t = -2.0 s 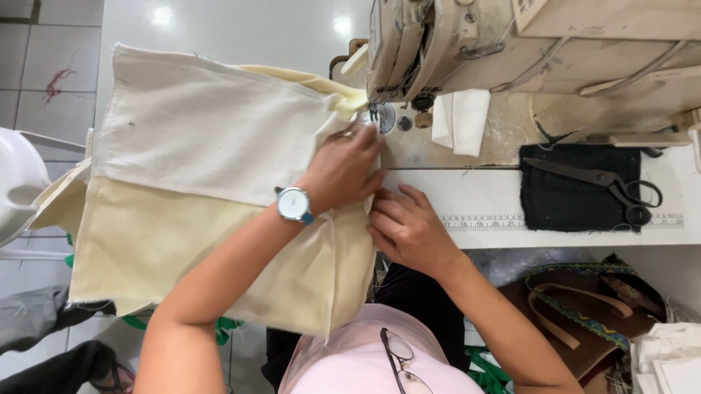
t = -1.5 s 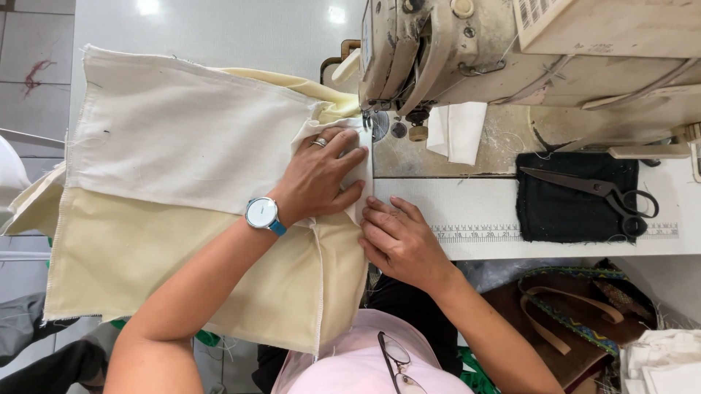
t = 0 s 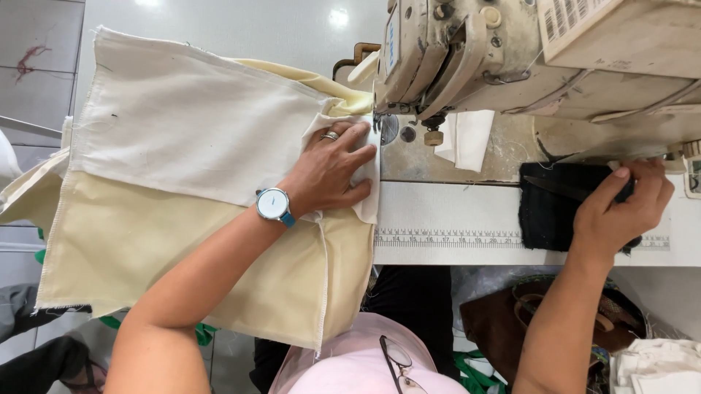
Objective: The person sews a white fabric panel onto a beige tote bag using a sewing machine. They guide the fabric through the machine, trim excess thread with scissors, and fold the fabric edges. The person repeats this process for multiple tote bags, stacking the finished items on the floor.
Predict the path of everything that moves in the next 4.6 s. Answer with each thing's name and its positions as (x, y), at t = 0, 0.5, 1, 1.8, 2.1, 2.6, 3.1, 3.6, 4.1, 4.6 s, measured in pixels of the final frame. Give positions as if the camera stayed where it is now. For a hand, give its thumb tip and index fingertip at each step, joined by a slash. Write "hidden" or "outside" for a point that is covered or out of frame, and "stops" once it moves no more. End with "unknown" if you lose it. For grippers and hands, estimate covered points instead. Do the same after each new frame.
left hand: (368, 184)/(367, 156) (370, 188)/(371, 156) (369, 187)/(368, 158) (379, 218)/(376, 214) (375, 259)/(370, 228) (360, 236)/(363, 225) (361, 237)/(367, 224) (375, 262)/(372, 233) (376, 264)/(373, 244) (374, 225)/(374, 193)
right hand: (626, 171)/(626, 164) (598, 180)/(596, 172) (587, 183)/(632, 166) (379, 219)/(376, 215) (380, 218)/(374, 217) (379, 229)/(378, 216) (383, 221)/(383, 220) (391, 225)/(381, 216) (376, 232)/(366, 222) (382, 234)/(365, 224)

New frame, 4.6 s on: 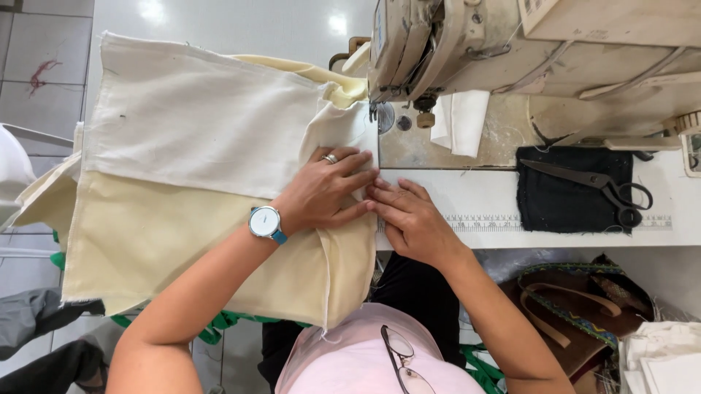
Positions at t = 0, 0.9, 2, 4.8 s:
beige tote bag with white panel: (222, 188) (228, 140) (230, 131) (188, 196)
left hand: (375, 205)/(374, 175) (367, 142)/(359, 132) (355, 164)/(365, 150) (325, 169)/(331, 151)
right hand: (384, 215)/(366, 205) (386, 162)/(365, 149) (381, 164)/(369, 152) unknown

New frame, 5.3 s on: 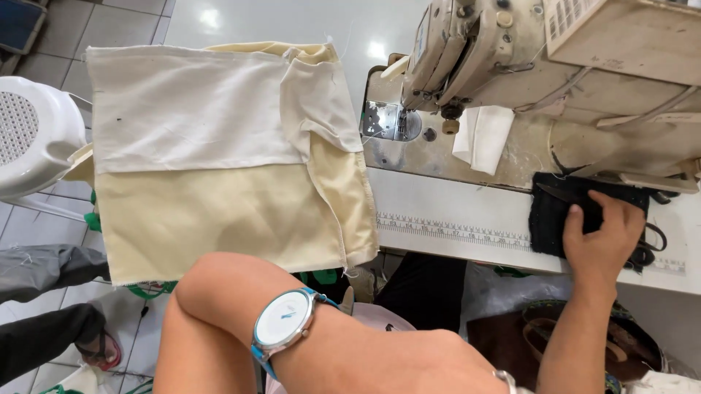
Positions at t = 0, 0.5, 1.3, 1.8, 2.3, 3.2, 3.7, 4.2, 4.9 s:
beige tote bag with white panel: (230, 164) (230, 164) (230, 177) (231, 180) (229, 178) (222, 214) stops
black scissors: (606, 216) (606, 219) (455, 196) (435, 185) (427, 185) (456, 199) (418, 186) (444, 189) (424, 182)
right hand: (579, 208)/(592, 193) (576, 208)/(582, 193) (412, 181)/(425, 181) (395, 171)/(399, 173) (384, 171)/(393, 176) (415, 171)/(423, 178) (372, 169)/(381, 168) (402, 162)/(407, 172) (379, 160)/(387, 166)

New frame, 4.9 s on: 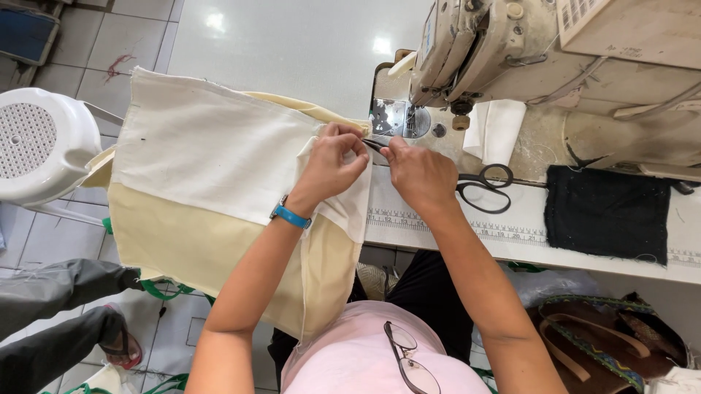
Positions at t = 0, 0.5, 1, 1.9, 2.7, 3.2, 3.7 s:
beige tote bag with white panel: (235, 210) (237, 213) (241, 222) stops
black scissors: (435, 171) (443, 161) (441, 151) (591, 201) (441, 161) (467, 178) (613, 205)
left hand: (368, 159)/(364, 157) (372, 120)/(370, 117) (377, 130)/(373, 135) (305, 149)/(322, 146) (344, 140)/(352, 141) (370, 135)/(361, 156) (401, 128)/(400, 134)
right hand: (389, 151)/(397, 157) (404, 148)/(414, 140) (393, 147)/(404, 146) (541, 174)/(547, 172) (392, 145)/(399, 153) (415, 171)/(421, 172) (565, 175)/(568, 171)

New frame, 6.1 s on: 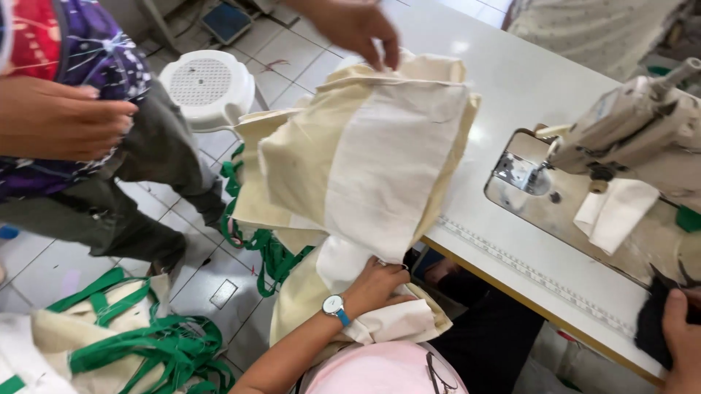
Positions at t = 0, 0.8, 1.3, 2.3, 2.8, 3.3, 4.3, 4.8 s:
black scissors: (677, 298) outside stops
beige tote bag with white panel: (356, 159) (356, 159) (350, 161) (369, 181) (368, 179) (370, 177) (365, 182) (356, 190)
left hand: (415, 298)/(402, 286) (421, 292)/(423, 261) (412, 295)/(411, 274) (447, 146)/(454, 140) (447, 150)/(449, 145) (460, 149)/(461, 150) (445, 161)/(444, 154) (410, 161)/(405, 152)
right hand: (678, 291)/(679, 291) (573, 257)/(580, 250) (441, 100)/(455, 83) (487, 166)/(488, 158) (476, 152)/(478, 150) (478, 155)/(477, 153) (474, 174)/(476, 159) (452, 177)/(456, 167)

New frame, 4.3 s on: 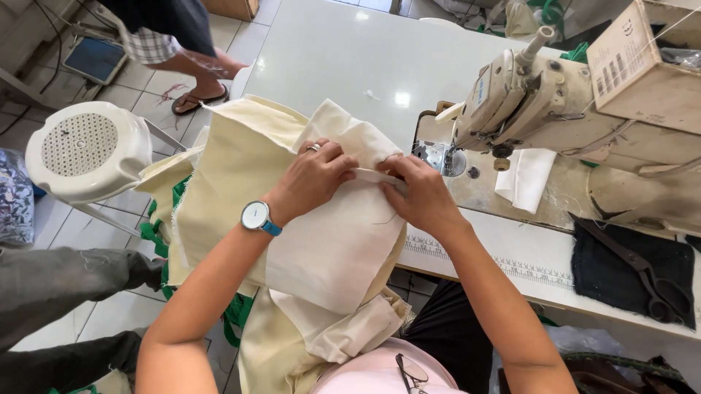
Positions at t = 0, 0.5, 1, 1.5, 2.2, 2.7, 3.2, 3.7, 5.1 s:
beige tote bag with white panel: (290, 208) (280, 223) (162, 167) (300, 153) (294, 178) (292, 176) (294, 176) (297, 176) (341, 131)
left hand: (354, 174)/(350, 167) (310, 196)/(302, 188) (304, 69)/(281, 65) (418, 190)/(403, 179) (396, 190)/(408, 166) (403, 207)/(405, 208) (411, 210)/(403, 216) (394, 218)/(391, 225) (435, 186)/(434, 177)
right hand: (384, 183)/(381, 168) (358, 200)/(360, 187) (301, 153)/(293, 147) (397, 227)/(394, 221) (402, 240)/(408, 226) (403, 235)/(413, 236) (408, 237)/(414, 239) (406, 243)/(405, 239) (439, 201)/(440, 198)

